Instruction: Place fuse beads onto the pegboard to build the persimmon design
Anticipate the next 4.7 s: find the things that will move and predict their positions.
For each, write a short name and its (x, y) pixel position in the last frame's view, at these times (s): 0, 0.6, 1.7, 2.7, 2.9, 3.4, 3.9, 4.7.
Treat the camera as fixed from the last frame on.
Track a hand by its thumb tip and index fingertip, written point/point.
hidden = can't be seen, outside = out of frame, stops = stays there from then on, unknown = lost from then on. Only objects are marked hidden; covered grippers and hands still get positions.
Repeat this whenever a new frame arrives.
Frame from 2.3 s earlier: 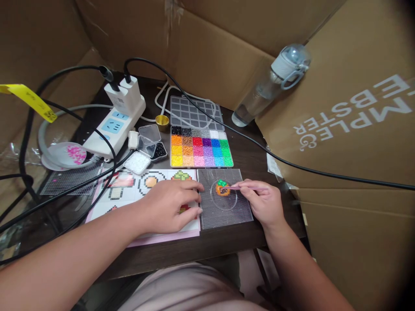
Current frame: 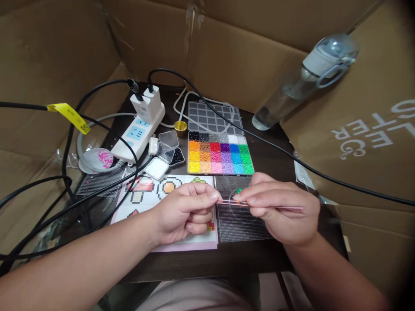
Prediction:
pink tweezers: (261, 206) (260, 194) (261, 193) (275, 203) (275, 203) (274, 200) (273, 203) (276, 201)
left hand: (221, 195)/(215, 204) (220, 193)/(219, 200) (219, 188)/(217, 201) (218, 226)/(219, 225) stops
right hand: (249, 211)/(247, 207) (254, 198)/(252, 193) (260, 195)/(257, 192) (264, 200)/(259, 200) (265, 199)/(260, 200) (267, 197)/(263, 197) (265, 199)/(259, 201) (267, 198)/(263, 198)

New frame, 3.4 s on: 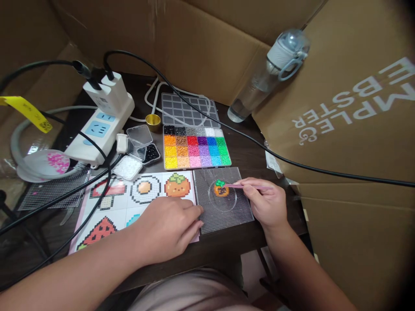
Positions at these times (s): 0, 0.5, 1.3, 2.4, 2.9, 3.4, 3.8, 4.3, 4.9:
pink tweezers: (248, 187) (247, 189) (250, 187) (223, 139) (197, 124) (196, 131) stops
right hand: (242, 185)/(239, 186) (241, 187)/(236, 189) (242, 186)/(239, 186) (219, 134)/(215, 137) (187, 126)/(184, 129) (181, 132)/(180, 135) stops

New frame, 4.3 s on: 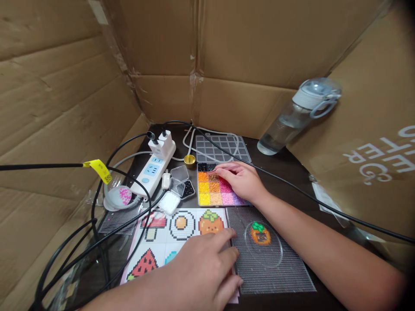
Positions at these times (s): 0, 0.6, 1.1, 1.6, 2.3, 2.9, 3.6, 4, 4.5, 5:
pink tweezers: (227, 169) (227, 169) (256, 169) (295, 208) (297, 236) (296, 238) (295, 236) (283, 193) (229, 168) (224, 168)
left hand: (238, 282)/(239, 260) (239, 280)/(240, 260) (235, 278)/(235, 260) (233, 275)/(235, 260) (233, 274)/(236, 260) (232, 274)/(236, 259) (233, 274)/(237, 259) (238, 286)/(238, 263) (232, 283)/(237, 260) (233, 287)/(238, 260)
right hand: (216, 168)/(214, 171) (215, 170)/(214, 172) (239, 163)/(235, 166) (289, 204)/(286, 205) (286, 232)/(279, 234) (283, 233)/(276, 236) (286, 232)/(279, 234) (276, 194)/(271, 192) (221, 169)/(217, 171) (216, 168)/(213, 172)

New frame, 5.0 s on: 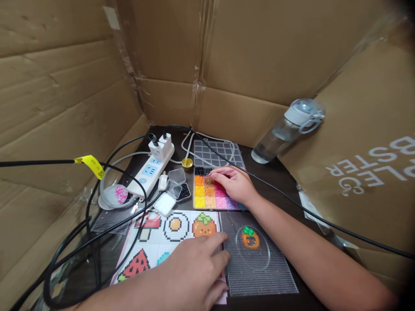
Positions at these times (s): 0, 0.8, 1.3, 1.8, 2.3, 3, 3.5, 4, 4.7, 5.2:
pink tweezers: (220, 174) (221, 173) (221, 174) (221, 175) (221, 176) (239, 171) (288, 223) (284, 244) stops
left hand: (223, 288)/(228, 262) (225, 288)/(228, 261) (225, 288)/(228, 262) (225, 289)/(228, 261) (225, 289)/(230, 262) (224, 288)/(228, 264) (221, 279)/(227, 262) stops
right hand: (213, 173)/(210, 177) (211, 173)/(209, 176) (211, 174)/(210, 175) (212, 174)/(211, 177) (212, 174)/(209, 178) (234, 165)/(232, 171) (285, 220)/(281, 220) (281, 243)/(276, 241) (276, 242)/(271, 240) (276, 242)/(272, 241)

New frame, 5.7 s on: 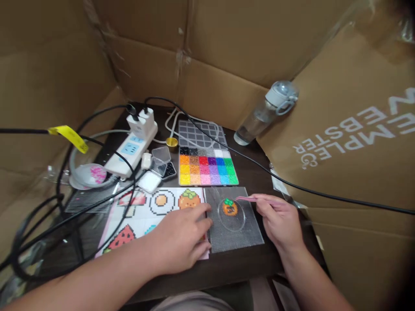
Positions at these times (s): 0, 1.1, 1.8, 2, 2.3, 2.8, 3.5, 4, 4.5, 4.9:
pink tweezers: (257, 200) (205, 152) (205, 152) (206, 152) (209, 149) (252, 170) (256, 206) stops
right hand: (255, 198)/(250, 196) (197, 150)/(194, 154) (195, 151)/(193, 155) (197, 150)/(195, 154) (205, 142)/(201, 149) (248, 166)/(243, 168) (251, 203)/(244, 204) stops

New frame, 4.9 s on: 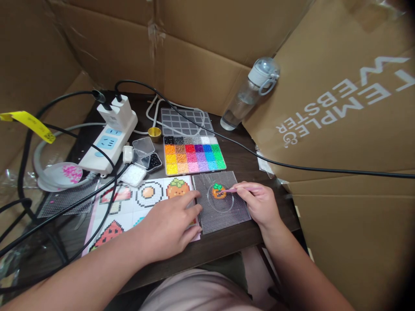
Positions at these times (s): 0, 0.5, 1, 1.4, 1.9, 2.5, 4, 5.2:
pink tweezers: (243, 190) (244, 183) (201, 142) (189, 139) (190, 141) (193, 135) (243, 189) (243, 189)
right hand: (236, 188)/(230, 190) (242, 180)/(236, 180) (196, 141)/(193, 143) (181, 139)/(179, 143) (181, 140)/(179, 145) (184, 133)/(181, 140) (238, 188)/(233, 189) (238, 188)/(235, 189)

